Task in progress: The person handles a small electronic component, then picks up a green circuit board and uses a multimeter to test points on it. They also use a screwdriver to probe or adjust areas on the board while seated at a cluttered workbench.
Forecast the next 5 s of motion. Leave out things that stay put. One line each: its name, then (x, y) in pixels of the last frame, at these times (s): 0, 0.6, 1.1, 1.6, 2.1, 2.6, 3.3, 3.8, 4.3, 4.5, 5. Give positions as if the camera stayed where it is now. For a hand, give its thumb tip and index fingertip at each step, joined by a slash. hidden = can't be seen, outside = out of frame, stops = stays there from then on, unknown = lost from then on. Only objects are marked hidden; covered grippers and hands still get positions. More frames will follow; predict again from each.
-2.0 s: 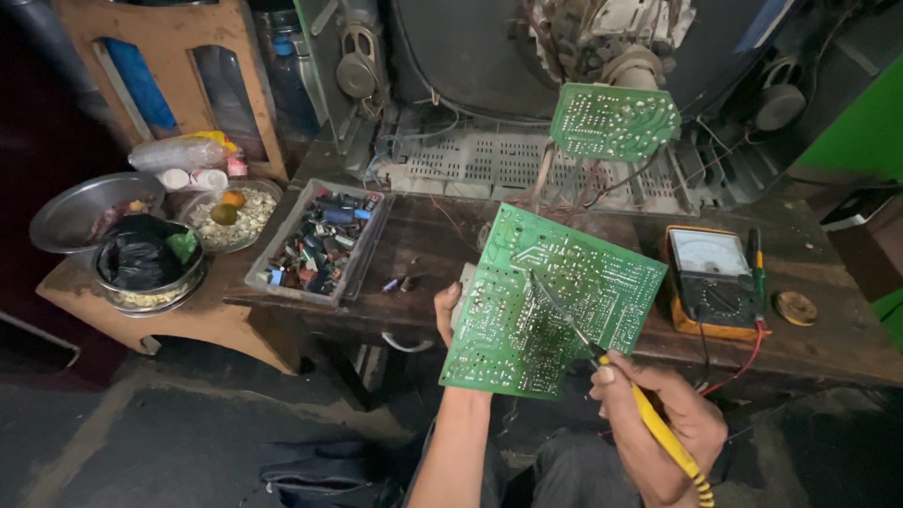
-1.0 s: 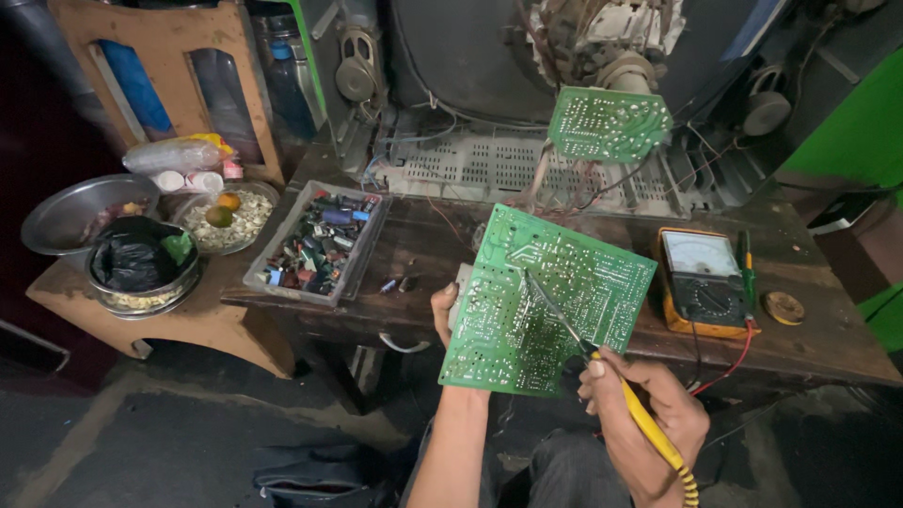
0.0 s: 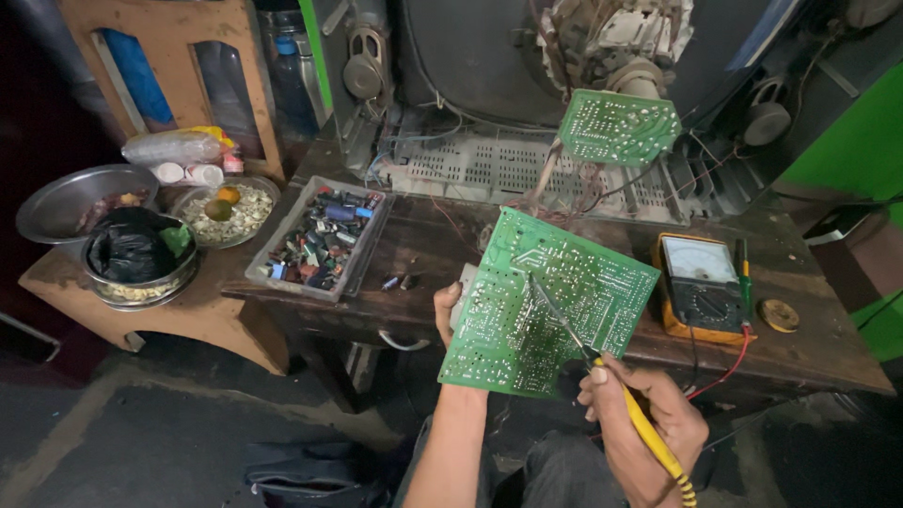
large green circuit board: (543, 305) (544, 303) (545, 303) (546, 304) (546, 303) (555, 290) (566, 293) stops
yellow-handled soldering iron: (604, 367) (611, 369) (617, 359) (617, 359) (623, 359) (588, 360) (617, 350) (625, 356) (611, 342) stops
left hand: (452, 285)/(500, 270) (454, 283)/(501, 274) (454, 284)/(502, 270) (457, 285)/(503, 275) (455, 284)/(500, 272) (459, 289)/(502, 269) (489, 270)/(511, 262) (491, 277)/(511, 268) stops
right hand: (601, 375)/(603, 366) (628, 368)/(623, 361) (642, 351)/(628, 360) (638, 347)/(619, 355) (653, 352)/(638, 360) (533, 393)/(565, 364) (555, 381)/(592, 353) (648, 363)/(636, 344) (635, 341)/(623, 336) (631, 338)/(618, 331) (632, 338)/(620, 339)

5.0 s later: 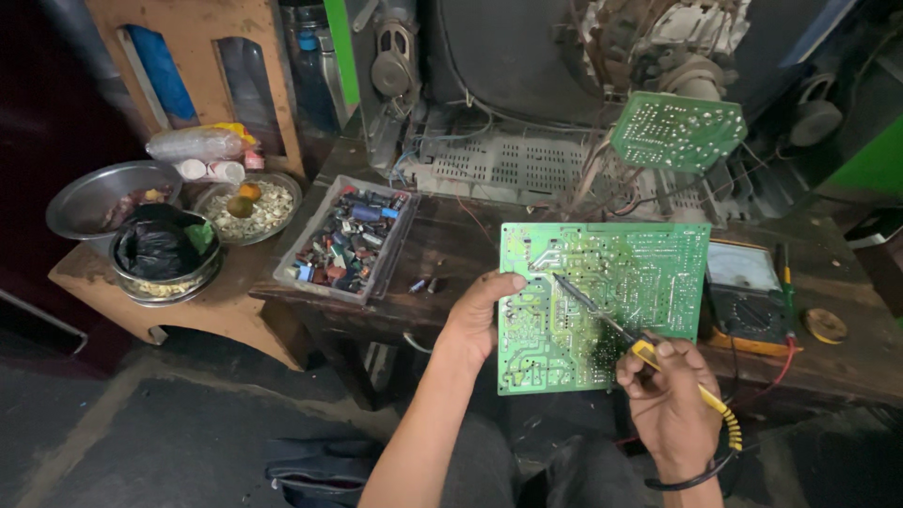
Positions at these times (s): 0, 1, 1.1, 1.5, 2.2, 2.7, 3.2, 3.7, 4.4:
large green circuit board: (600, 306) (600, 315) (590, 312) (534, 304) (531, 307) (532, 309) (533, 310) (532, 316) (533, 319)
yellow-handled soldering iron: (645, 351) (679, 366) (740, 379) outside outside outside outside outside outside
left hand: (519, 284)/(538, 273) (517, 288)/(538, 278) (508, 285)/(532, 277) (466, 282)/(482, 270) (466, 282)/(483, 270) (470, 287)/(484, 273) (471, 286)/(484, 273) (469, 291)/(485, 276) (473, 294)/(487, 278)
right hand: (668, 350)/(655, 350) (710, 364)/(684, 363) (780, 375)/(751, 371) outside outside outside outside outside outside

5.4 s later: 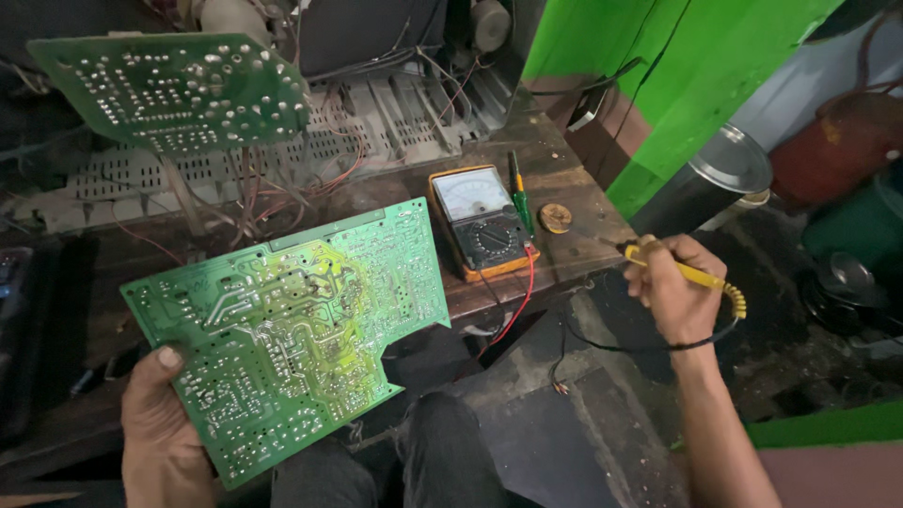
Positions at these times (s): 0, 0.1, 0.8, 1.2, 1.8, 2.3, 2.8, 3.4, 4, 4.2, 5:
large green circuit board: (289, 334) (289, 332) (318, 320) (329, 311) (325, 313) (327, 311) (335, 311) (285, 314) stops
yellow-handled soldering iron: (636, 254) (639, 248) (638, 261) (419, 331) (399, 328) (396, 332) (472, 318) (628, 273) (613, 264) (612, 262) (601, 260)
left hand: (183, 351)/(208, 317) (183, 352)/(209, 316) (183, 342)/(214, 316) (204, 331)/(243, 298) (204, 335)/(240, 304) (204, 332)/(244, 298) (211, 332)/(246, 302) (181, 341)/(208, 300) (176, 343)/(195, 303) (180, 347)/(200, 307) (181, 348)/(199, 306)
right hand: (653, 243)/(641, 258) (657, 236)/(643, 250) (654, 263)/(632, 293) (439, 315)/(431, 324) (413, 312)/(398, 317) (409, 318)/(406, 324) (493, 305)/(488, 305) (633, 263)/(627, 268) (617, 253)/(613, 262) (616, 253)/(611, 262) (604, 251)/(600, 261)

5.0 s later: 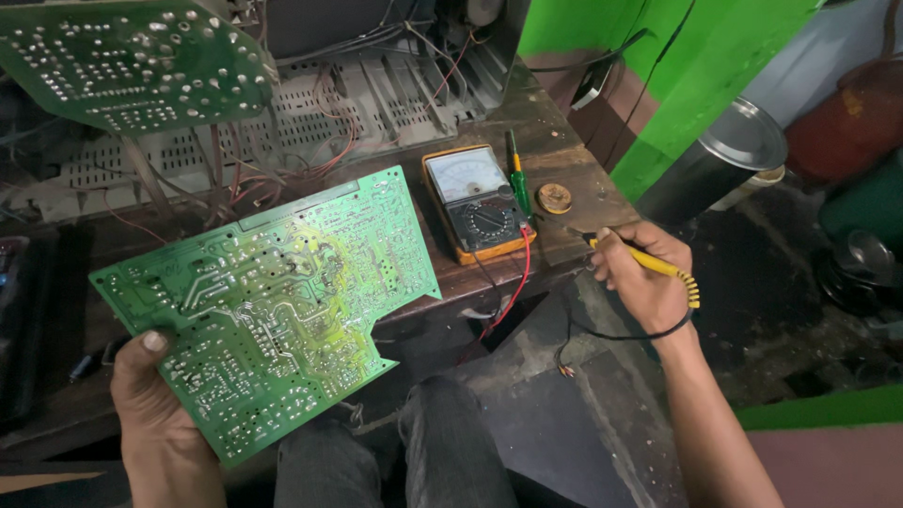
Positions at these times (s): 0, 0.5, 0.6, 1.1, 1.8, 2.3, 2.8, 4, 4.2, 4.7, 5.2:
large green circuit board: (272, 308) (270, 303) (270, 302) (270, 302) (272, 303) (301, 288) (337, 296) (338, 298) (336, 299) stops
yellow-handled soldering iron: (602, 244) (660, 283) (659, 289) (643, 291) (664, 277) (660, 316) (444, 319) (409, 326) (407, 325) (402, 331) (395, 341)
left hand: (168, 340)/(187, 297) (168, 339)/(181, 300) (168, 339)/(184, 295) (169, 339)/(184, 298) (171, 338)/(185, 300) (185, 311)/(212, 292) (217, 317)/(254, 285) stops
right hand: (605, 235)/(601, 246) (673, 271)/(666, 283) (672, 276)/(665, 289) (651, 278)/(645, 288) (675, 264)/(667, 276) (687, 304)/(677, 330) (464, 300)/(460, 314) (421, 307)/(417, 318) (420, 308)/(417, 319) (414, 316)/(411, 328) (411, 324)/(404, 341)

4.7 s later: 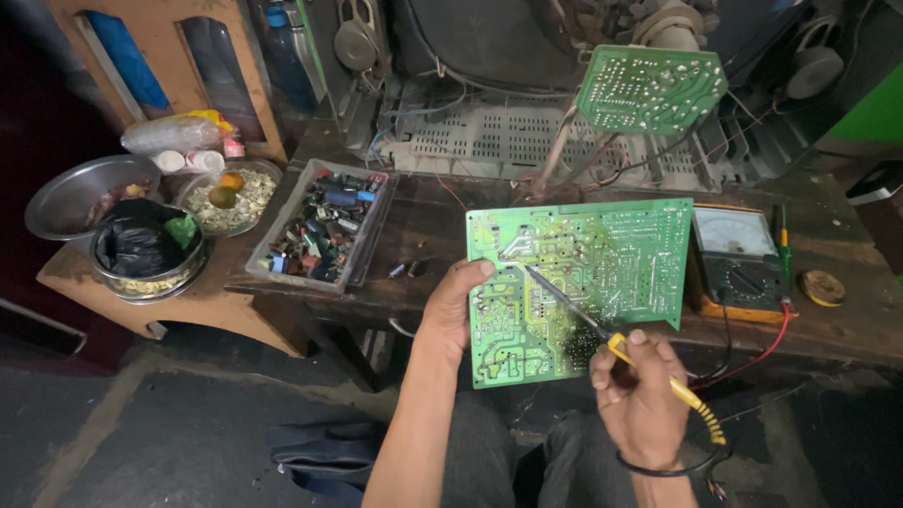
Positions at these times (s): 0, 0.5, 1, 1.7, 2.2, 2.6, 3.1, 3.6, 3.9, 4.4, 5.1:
yellow-handled soldering iron: (619, 346) (611, 351) (620, 351) outside (872, 406) (715, 421) (643, 378) (649, 379) (639, 378) (647, 393) (655, 386)
left hand: (487, 269)/(513, 257) (483, 268)/(510, 258) (484, 269)/(511, 258) (482, 265)/(513, 253) (486, 261)/(516, 249) (490, 253)/(518, 243) (494, 246)/(514, 246) (488, 254)/(490, 253) (437, 348)/(423, 340) (539, 398)/(539, 381) (545, 379)/(542, 366)
right hand: (637, 337)/(629, 347) (633, 343)/(619, 355) (646, 344)/(638, 347) outside (881, 446)/(855, 440) (701, 446)/(693, 436) (585, 390)/(614, 382) (594, 385)/(616, 380) (587, 387)/(609, 378) (588, 391)/(619, 393) (590, 387)/(623, 385)

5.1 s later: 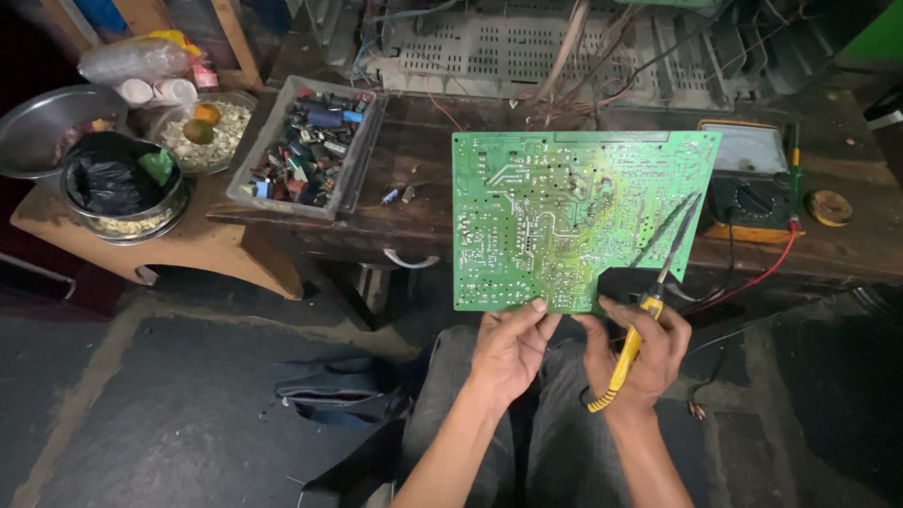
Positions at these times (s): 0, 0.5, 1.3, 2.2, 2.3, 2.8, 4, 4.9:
large green circuit board: (578, 222) (577, 221) (581, 226) (579, 226) (580, 225) (576, 225) (570, 222) (563, 207)
yellow-handled soldering iron: (650, 308) (675, 329) (609, 397) (604, 394) (603, 393) (599, 392) (653, 397) outside
left hand: (538, 305)/(535, 292) (551, 304)/(558, 284) (552, 310)/(557, 303) (551, 310)/(556, 302) (551, 310)/(555, 303) (548, 311)/(552, 303) (547, 307)/(548, 286) (545, 291)/(535, 260)
right hand: (583, 312)/(617, 308) (622, 338)/(652, 325) (602, 401)/(615, 397) (597, 397)/(608, 393) (596, 397)/(607, 393) (593, 396)/(605, 394) (671, 407)/(676, 396) outside

